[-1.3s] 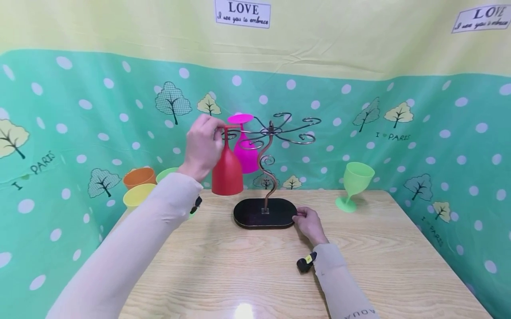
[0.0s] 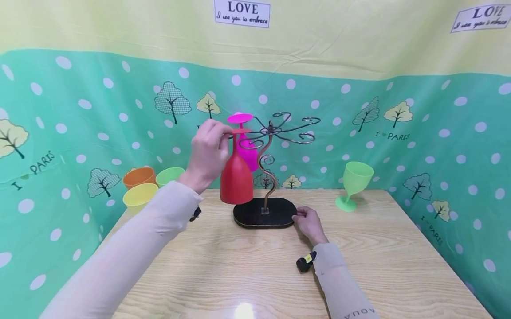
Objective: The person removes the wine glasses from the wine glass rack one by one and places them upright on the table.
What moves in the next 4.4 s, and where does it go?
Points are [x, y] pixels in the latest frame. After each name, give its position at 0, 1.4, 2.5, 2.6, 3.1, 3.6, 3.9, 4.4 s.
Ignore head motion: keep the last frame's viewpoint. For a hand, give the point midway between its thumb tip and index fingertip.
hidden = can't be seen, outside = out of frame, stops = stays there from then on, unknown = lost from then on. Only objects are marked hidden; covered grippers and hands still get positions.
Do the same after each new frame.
red plastic wine glass: [236, 175] [227, 199] [246, 221] [248, 222] [253, 225] [255, 223] [256, 222] [256, 215]
left hand: [226, 131] [197, 159] [210, 196] [211, 198] [216, 205] [216, 207] [217, 209] [219, 212]
right hand: [293, 214] [293, 214] [293, 214] [293, 214] [294, 206] [291, 197] [284, 208] [266, 232]

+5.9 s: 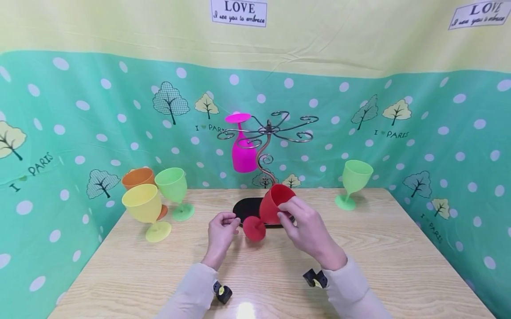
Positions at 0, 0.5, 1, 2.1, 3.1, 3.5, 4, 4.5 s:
red plastic wine glass: [272, 209] [281, 211] [290, 209] [317, 188] [321, 180] [321, 181] [322, 181] [326, 180]
right hand: [275, 215] [281, 211] [291, 207] [317, 178] [321, 176] [322, 177] [322, 177] [317, 173]

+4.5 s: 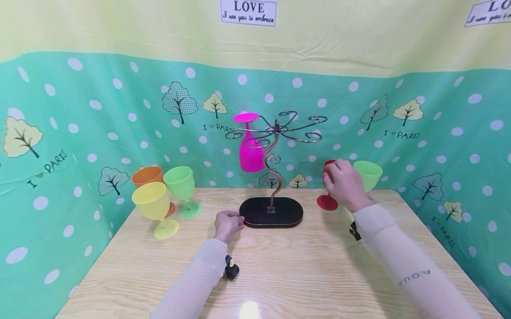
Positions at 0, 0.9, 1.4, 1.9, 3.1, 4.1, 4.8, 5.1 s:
left hand: [239, 218] [239, 218] [239, 218] [239, 218] [236, 213] [219, 122] [232, 112] [228, 113]
right hand: [324, 173] [304, 197] [300, 207] [299, 210] stops

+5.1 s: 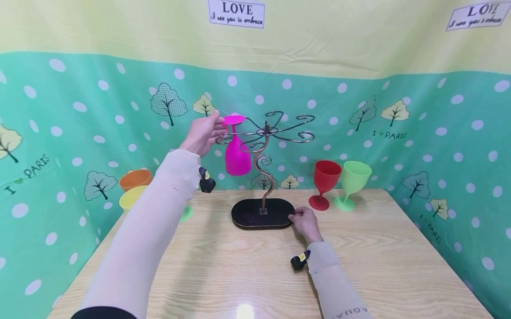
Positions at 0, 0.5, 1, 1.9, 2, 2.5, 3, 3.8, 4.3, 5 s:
magenta plastic wine glass: [237, 152] [229, 156] [228, 153] [232, 146] [234, 145] [238, 148] [236, 153] [224, 168] [221, 175] [238, 195]
left hand: [218, 114] [216, 120] [213, 117] [219, 109] [220, 109] [226, 112] [216, 114] [200, 132] [190, 142] [200, 170]

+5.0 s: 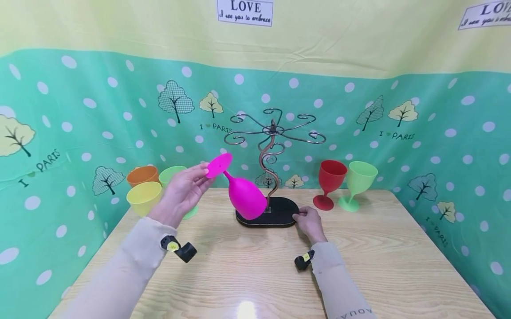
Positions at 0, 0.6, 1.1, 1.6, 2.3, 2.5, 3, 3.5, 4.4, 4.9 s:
magenta plastic wine glass: [243, 193] [256, 209] [265, 211] [268, 211] [279, 212] [293, 210] [317, 205] [333, 204] [347, 202] [349, 200]
left hand: [206, 167] [218, 192] [223, 200] [225, 208] [231, 216] stops
right hand: [295, 214] [296, 208] [288, 212] [290, 212] [299, 210] [310, 207] [335, 202] [347, 197] [352, 196] [352, 197]

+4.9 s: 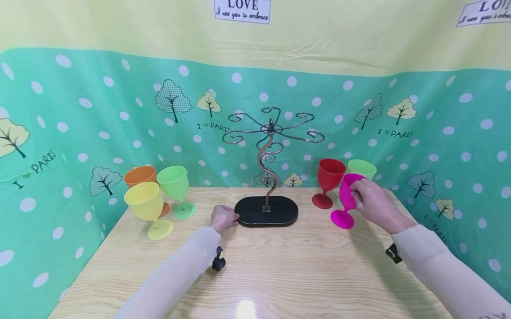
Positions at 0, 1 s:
right hand: [351, 196] [340, 191]

